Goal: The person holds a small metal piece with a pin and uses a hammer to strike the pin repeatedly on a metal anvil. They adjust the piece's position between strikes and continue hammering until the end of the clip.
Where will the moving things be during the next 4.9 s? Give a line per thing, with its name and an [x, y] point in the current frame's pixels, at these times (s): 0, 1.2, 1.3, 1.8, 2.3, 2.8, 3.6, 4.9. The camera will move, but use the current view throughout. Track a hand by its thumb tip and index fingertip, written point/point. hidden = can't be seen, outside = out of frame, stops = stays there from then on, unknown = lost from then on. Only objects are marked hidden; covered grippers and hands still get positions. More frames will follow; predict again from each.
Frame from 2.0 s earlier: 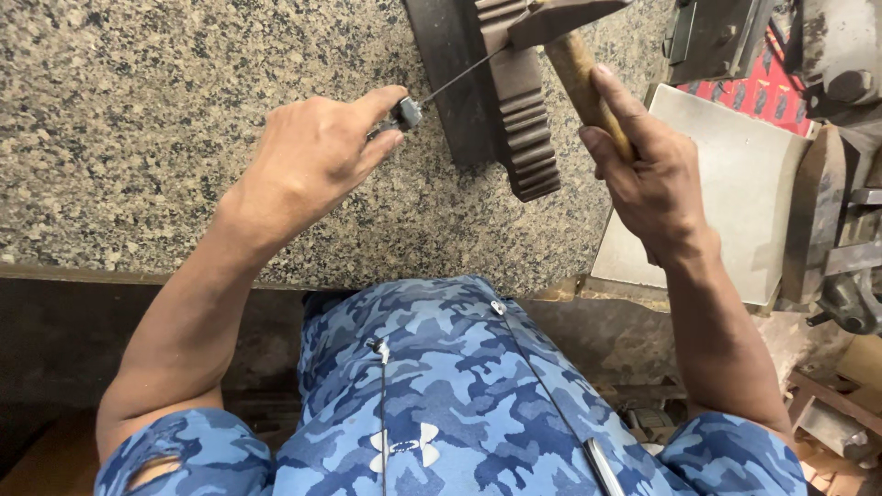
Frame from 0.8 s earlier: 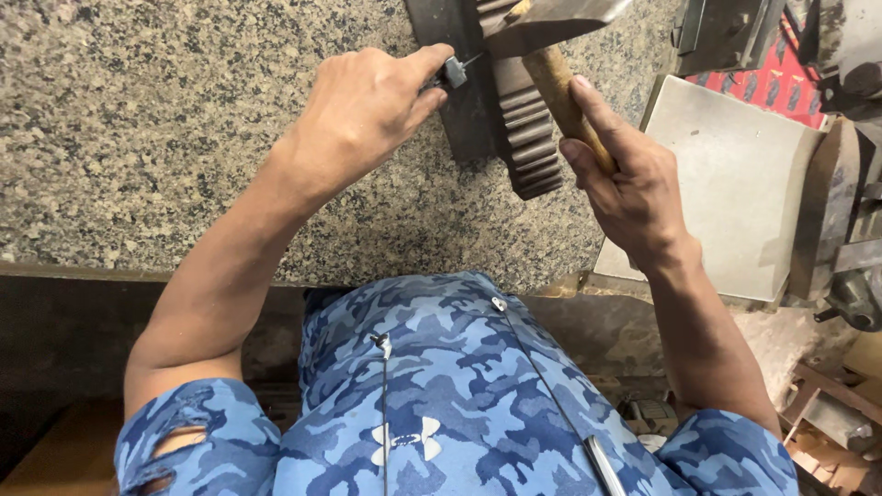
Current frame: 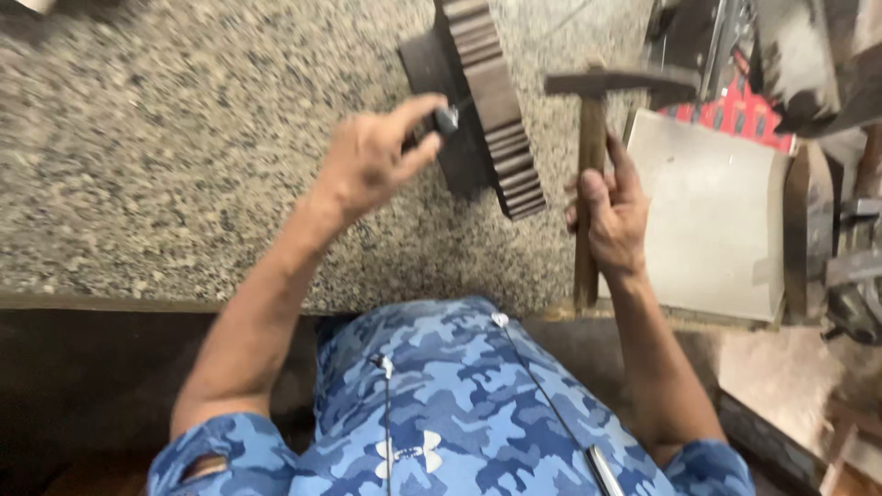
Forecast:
wooden-handled hammer: [593, 145] [606, 203] stops
small metal clamp tool with long thin pin: [444, 120] [568, 234] [562, 232] [552, 242] [554, 228] [611, 232] [588, 228] [520, 250]
left hand: [436, 139]/[440, 109] [575, 208]/[571, 214] [573, 205]/[571, 212] [547, 184]/[545, 191] [555, 199]/[553, 201] [607, 215]/[605, 205] [592, 181]/[585, 180] [510, 118]/[511, 113]
right hand: [584, 180]/[606, 134] [567, 234]/[546, 212] [564, 233]/[541, 213] [551, 241]/[529, 222] [557, 226]/[532, 210] [589, 242]/[618, 210] [551, 227]/[595, 184] [492, 249]/[532, 191]

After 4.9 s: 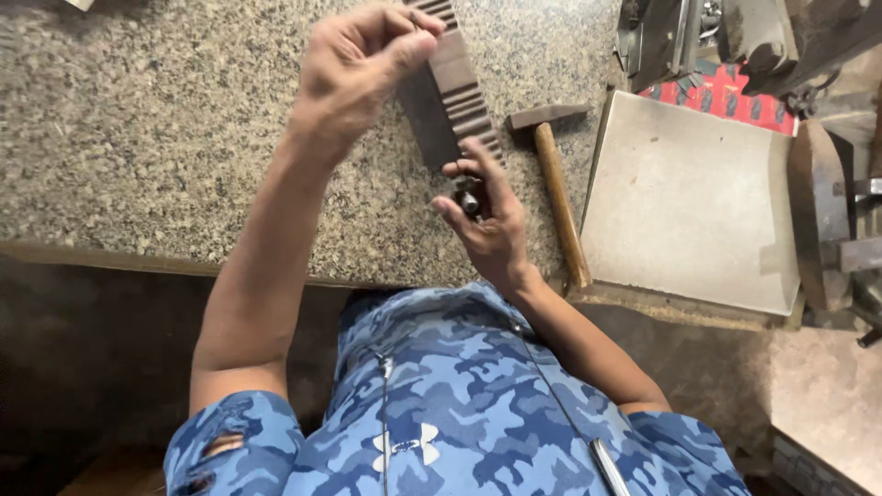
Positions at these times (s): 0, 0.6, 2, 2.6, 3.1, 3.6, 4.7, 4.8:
wooden-handled hammer: [554, 176] [554, 176] [501, 96] [499, 95] [497, 96] [482, 91] [562, 152] [545, 174]
small metal clamp tool with long thin pin: [469, 197] [394, 157] [364, 111] [379, 103] [393, 98] [411, 89] [413, 106] [417, 122]
left hand: [424, 44]/[430, 43] [399, 169]/[393, 128] [363, 132]/[355, 91] [375, 125]/[369, 86] [386, 121]/[381, 80] [404, 109]/[397, 78] [406, 125]/[409, 80] [412, 143]/[417, 98]
right hand: [442, 196]/[476, 137] [459, 179]/[474, 133] [512, 159]/[521, 81] [510, 162]/[522, 86] [512, 165]/[522, 92] [504, 165]/[511, 85] [553, 194]/[560, 171] [551, 194]/[558, 176]

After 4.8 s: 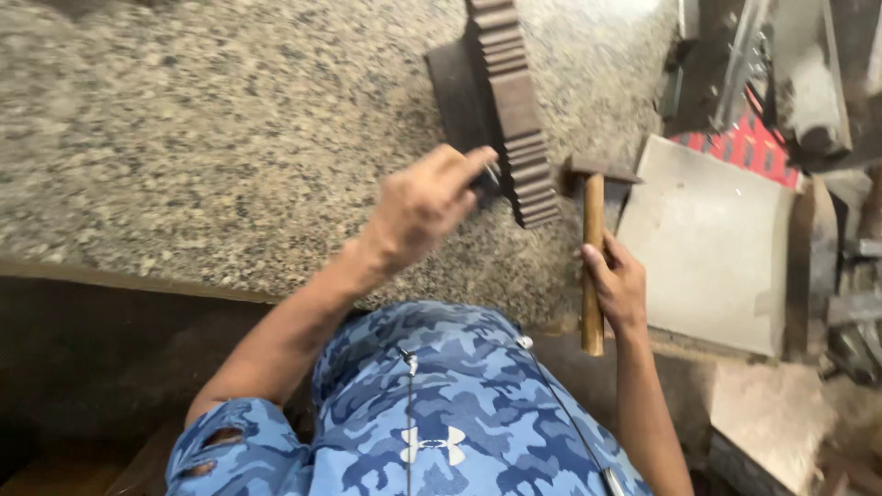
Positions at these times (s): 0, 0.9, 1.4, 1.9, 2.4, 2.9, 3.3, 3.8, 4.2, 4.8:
wooden-handled hammer: [594, 227] [563, 324] [571, 275] [577, 239] [582, 212] [682, 195] [612, 154] [539, 153] [523, 156] [522, 161]
small metal clamp tool with long thin pin: [487, 175] [494, 209] [355, 220] [400, 193] [415, 155] [428, 163] [429, 137] stops
toothed metal gear anvil: [496, 110] [503, 107] [465, 100] [439, 109] stops
left hand: [476, 195]/[491, 152] [463, 227]/[486, 190] [371, 234]/[345, 194] [415, 214]/[399, 182] [427, 177]/[408, 153] [430, 180]/[418, 141] [429, 162]/[414, 119] stops
right hand: [592, 243]/[597, 223] [542, 194]/[557, 159] [479, 143]/[493, 72] [533, 75]/[541, 45] [574, 230]/[599, 198] [638, 258]/[621, 220] [589, 215]/[586, 190] [561, 204]/[573, 145] [550, 210]/[552, 155] [551, 214]/[551, 158]

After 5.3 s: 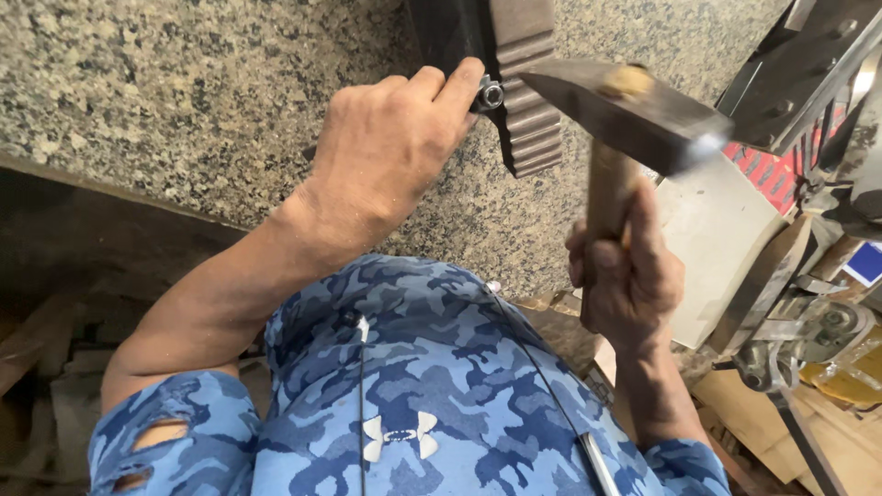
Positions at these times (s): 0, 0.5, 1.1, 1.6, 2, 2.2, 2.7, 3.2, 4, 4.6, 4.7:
wooden-handled hammer: [612, 179] [587, 170] [620, 185] [596, 168] [600, 168] [614, 184] [600, 175] [624, 177] [644, 192] [608, 169] [646, 179]
small metal clamp tool with long thin pin: [489, 95] [488, 96] [478, 101] [475, 102] [467, 109] [468, 102] [449, 116] [447, 114] [431, 125] stops
left hand: [469, 124]/[471, 58] [463, 123]/[469, 59] [457, 130]/[459, 67] [451, 127]/[456, 64] [443, 134]/[447, 75] [445, 133]/[450, 72] [427, 145]/[429, 82] [421, 144]/[423, 80] [412, 157]/[411, 94] [408, 159]/[409, 95] [404, 160]/[405, 95]
right hand: [601, 239]/[638, 188] [589, 235]/[621, 181] [601, 235]/[640, 186] [594, 235]/[632, 185] [598, 237]/[632, 185] [604, 234]/[624, 189] [597, 235]/[630, 182] [611, 237]/[654, 192] [624, 237]/[669, 194] [603, 228]/[644, 180] [622, 231]/[668, 187]

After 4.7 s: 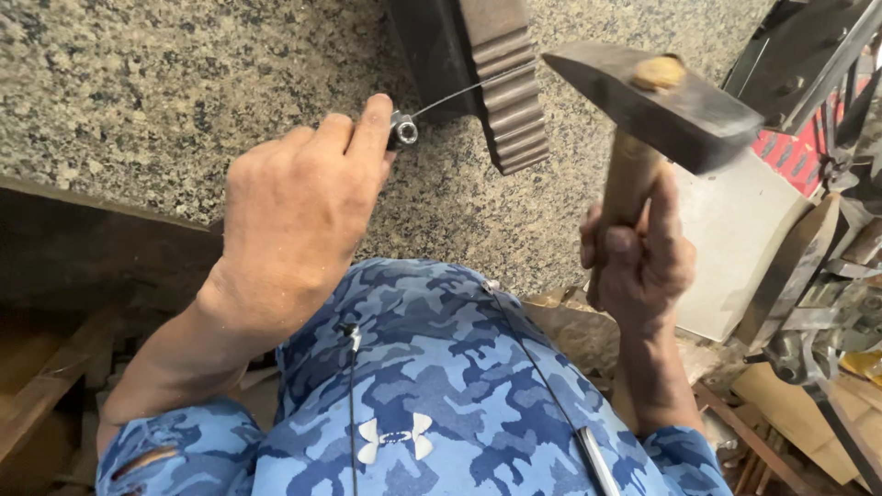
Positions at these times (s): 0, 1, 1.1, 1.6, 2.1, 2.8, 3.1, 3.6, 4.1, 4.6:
wooden-handled hammer: [633, 168] [605, 158] [618, 172] [619, 159] [593, 159] [612, 187] [615, 184] [610, 190] [596, 172] [610, 201]
small metal clamp tool with long thin pin: [402, 131] [401, 132] [397, 134] [377, 119] [380, 123] [396, 120] [396, 115] [407, 113] [412, 118] [421, 108]
left hand: [384, 164]/[379, 101] [383, 165]/[376, 103] [377, 163]/[374, 101] [353, 134]/[367, 89] [357, 136]/[370, 92] [371, 137]/[384, 92] [373, 132]/[385, 89] [380, 136]/[394, 85] [380, 135]/[394, 84] [396, 129]/[407, 76]
right hand: [613, 223]/[653, 175] [599, 216]/[637, 165] [611, 223]/[653, 177] [613, 223]/[654, 172] [595, 220]/[632, 172] [600, 227]/[640, 181] [602, 224]/[638, 175] [596, 233]/[632, 183] [587, 226]/[624, 178] [598, 241]/[637, 203]

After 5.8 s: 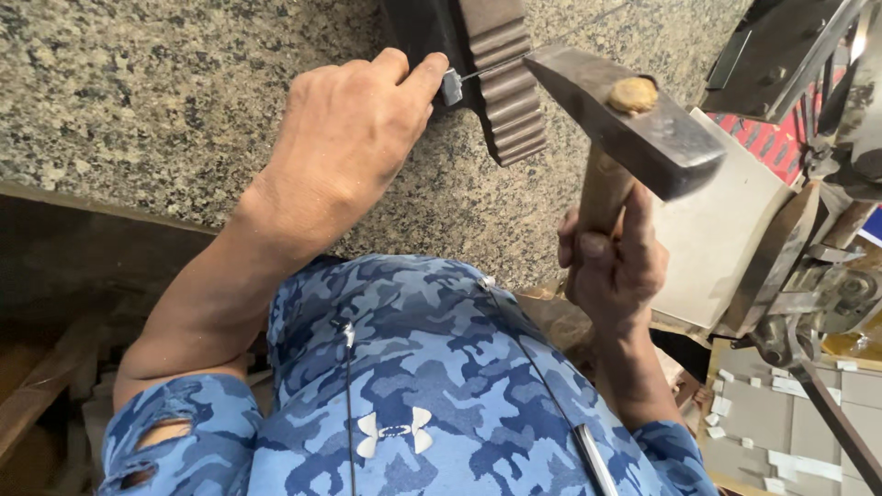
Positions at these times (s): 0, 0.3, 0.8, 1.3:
wooden-handled hammer: [608, 185] [610, 179] [587, 184] [597, 169]

